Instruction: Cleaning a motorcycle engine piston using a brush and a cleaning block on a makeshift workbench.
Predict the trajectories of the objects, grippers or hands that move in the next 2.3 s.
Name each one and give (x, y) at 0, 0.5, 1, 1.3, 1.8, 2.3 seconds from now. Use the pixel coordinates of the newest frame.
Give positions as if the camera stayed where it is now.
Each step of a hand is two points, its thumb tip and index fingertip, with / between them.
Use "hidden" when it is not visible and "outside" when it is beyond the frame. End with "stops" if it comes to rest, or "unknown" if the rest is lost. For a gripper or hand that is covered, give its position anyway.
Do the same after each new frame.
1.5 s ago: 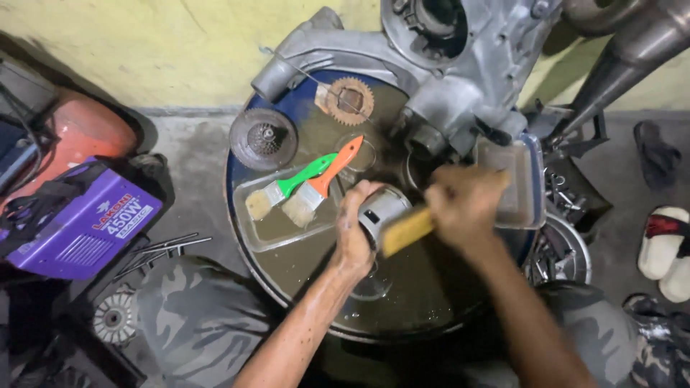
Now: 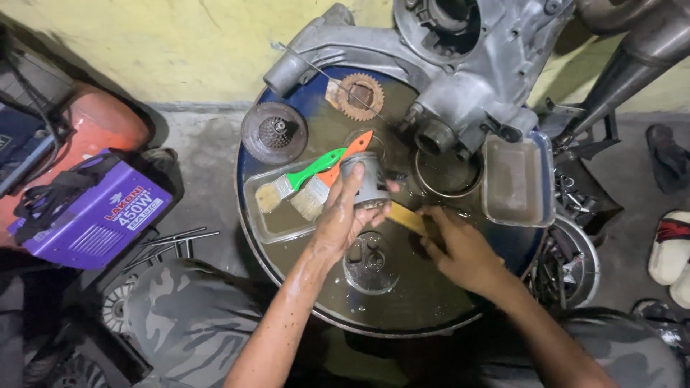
gray metal piston: (365, 181) (362, 197) (369, 184) (380, 182) (371, 184) (369, 188)
left hand: (359, 166)/(378, 168) (382, 208)/(370, 166) (361, 187)/(375, 159) (390, 198)/(369, 149) (377, 195)/(357, 160) (376, 186)/(362, 160)
right hand: (427, 240)/(419, 212) (423, 252)/(419, 231) (432, 239)/(426, 217) (435, 246)/(430, 221) (432, 252)/(424, 227) (436, 246)/(430, 219)

